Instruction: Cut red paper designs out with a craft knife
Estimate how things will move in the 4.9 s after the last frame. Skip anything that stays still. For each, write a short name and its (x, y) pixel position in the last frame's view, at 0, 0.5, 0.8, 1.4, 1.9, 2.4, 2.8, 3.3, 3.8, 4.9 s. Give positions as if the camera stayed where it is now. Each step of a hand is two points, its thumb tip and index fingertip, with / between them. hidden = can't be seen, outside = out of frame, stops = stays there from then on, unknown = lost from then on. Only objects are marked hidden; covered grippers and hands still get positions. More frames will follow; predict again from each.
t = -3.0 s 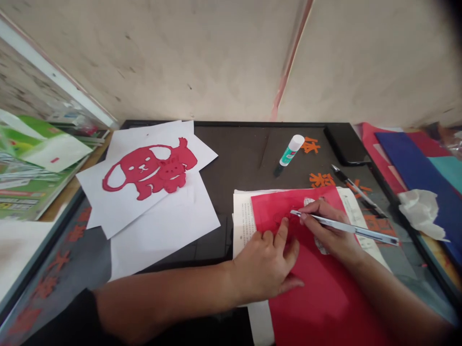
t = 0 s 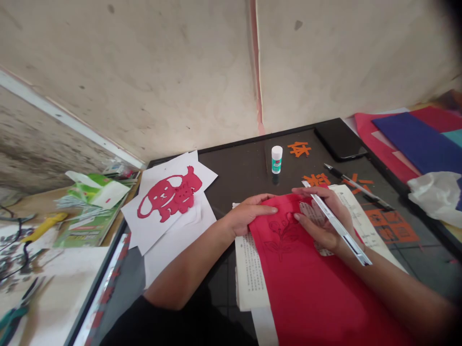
silver craft knife: (337, 224) (337, 226) (346, 225) (329, 230) (339, 222) (352, 212) (351, 214) (325, 236) stops
red paper sheet with cut-out design: (312, 271) (311, 270) (309, 272) (309, 272) (311, 270) (315, 276) (314, 273) (306, 263) stops
right hand: (297, 213)/(303, 191) (301, 209)/(306, 189) (317, 200)/(310, 189) (301, 207)/(288, 200) (314, 202)/(300, 192) (314, 193)/(306, 187) (298, 206)/(296, 200) (287, 221)/(287, 223) (286, 223)/(284, 223) (285, 224)/(283, 223)

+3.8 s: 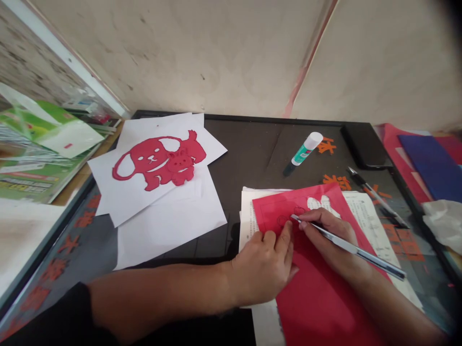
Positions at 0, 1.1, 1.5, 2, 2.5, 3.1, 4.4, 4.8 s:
silver craft knife: (347, 246) (346, 246) (345, 248) (347, 250) (353, 235) (342, 204) (331, 197) (329, 194)
right hand: (303, 222)/(299, 221) (301, 222)/(297, 221) (301, 223)/(298, 224) (303, 225)/(300, 227) (307, 217)/(305, 212) (302, 215)/(297, 215) (298, 215)/(296, 218) (298, 213)/(295, 216)

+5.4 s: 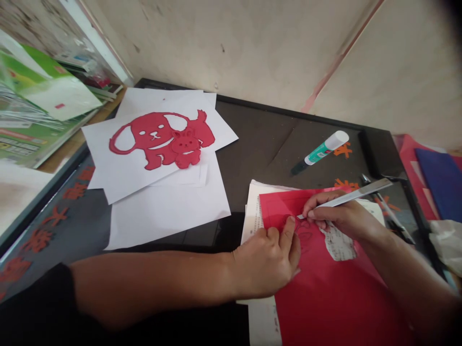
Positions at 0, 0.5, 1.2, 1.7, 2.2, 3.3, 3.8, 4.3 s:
silver craft knife: (345, 199) (367, 223) (363, 236) (364, 240) (369, 227) (363, 241) (367, 236) (363, 240)
right hand: (308, 213)/(305, 216) (316, 210)/(316, 225) (309, 215)/(310, 227) (311, 218)/(313, 229) (314, 214)/(317, 228) (308, 221)/(306, 227) (313, 216)/(316, 229) (310, 218)/(311, 227)

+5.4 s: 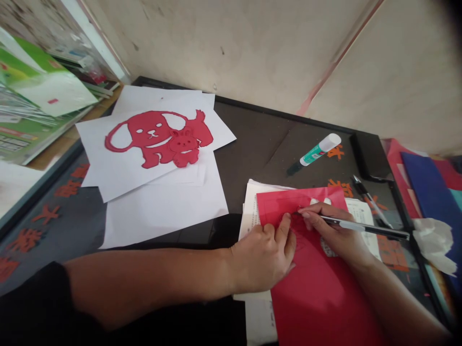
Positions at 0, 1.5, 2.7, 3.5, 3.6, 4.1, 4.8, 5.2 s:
silver craft knife: (352, 225) outside (427, 298) (398, 331) (399, 328) (394, 333) (386, 342) (399, 302)
red paper sheet with cut-out design: (315, 268) (388, 314) (350, 264) (349, 260) (347, 259) (345, 255) (342, 255) (346, 259)
white printed backing sheet: (261, 319) (261, 319) (338, 342) (333, 344) stops
left hand: (294, 260)/(291, 230) outside/(342, 309) outside/(316, 295) (300, 344)/(302, 293) (301, 345)/(303, 295) (301, 343)/(302, 295) stops
right hand: (304, 211)/(304, 222) (417, 308)/(391, 308) (365, 249)/(351, 257) (343, 276)/(334, 291) (340, 275)/(332, 291) (335, 274)/(329, 291) (329, 274)/(326, 290) (333, 282)/(326, 274)

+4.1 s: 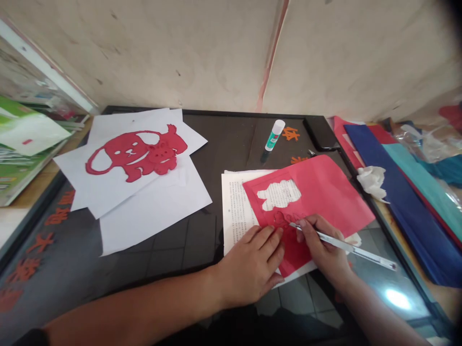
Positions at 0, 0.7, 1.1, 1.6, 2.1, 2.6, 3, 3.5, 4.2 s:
silver craft knife: (342, 245) (338, 253) (342, 224) (333, 221) (331, 222) (332, 223) (331, 218) (332, 218) (338, 220)
right hand: (301, 222)/(301, 237) (297, 222)/(299, 237) (301, 227)/(298, 226) (293, 225)/(292, 226) (291, 225)/(291, 228) (291, 226)/(291, 230) (292, 228)/(294, 233) (293, 226)/(295, 231) (296, 219)/(292, 217)

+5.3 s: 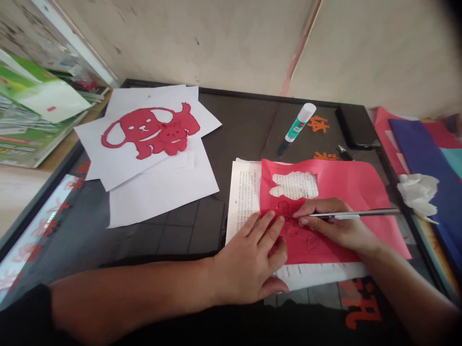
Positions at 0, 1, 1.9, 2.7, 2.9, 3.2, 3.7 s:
silver craft knife: (345, 214) (348, 215) (347, 216) (346, 218) (346, 217) (359, 201) (364, 199)
red paper sheet with cut-out design: (328, 208) (329, 207) (330, 208) (330, 208) (329, 208) (334, 213) (342, 216)
left hand: (291, 295)/(284, 242) (292, 295)/(285, 243) (291, 292)/(284, 242) (291, 291)/(283, 241) (291, 291)/(283, 241) (294, 265)/(285, 232) (289, 220)/(280, 222)
right hand: (300, 220)/(296, 220) (302, 218)/(300, 223) (301, 219)/(296, 219) (300, 220)/(297, 223) (300, 219)/(298, 223) (319, 200)/(312, 203) (325, 197)/(318, 200)

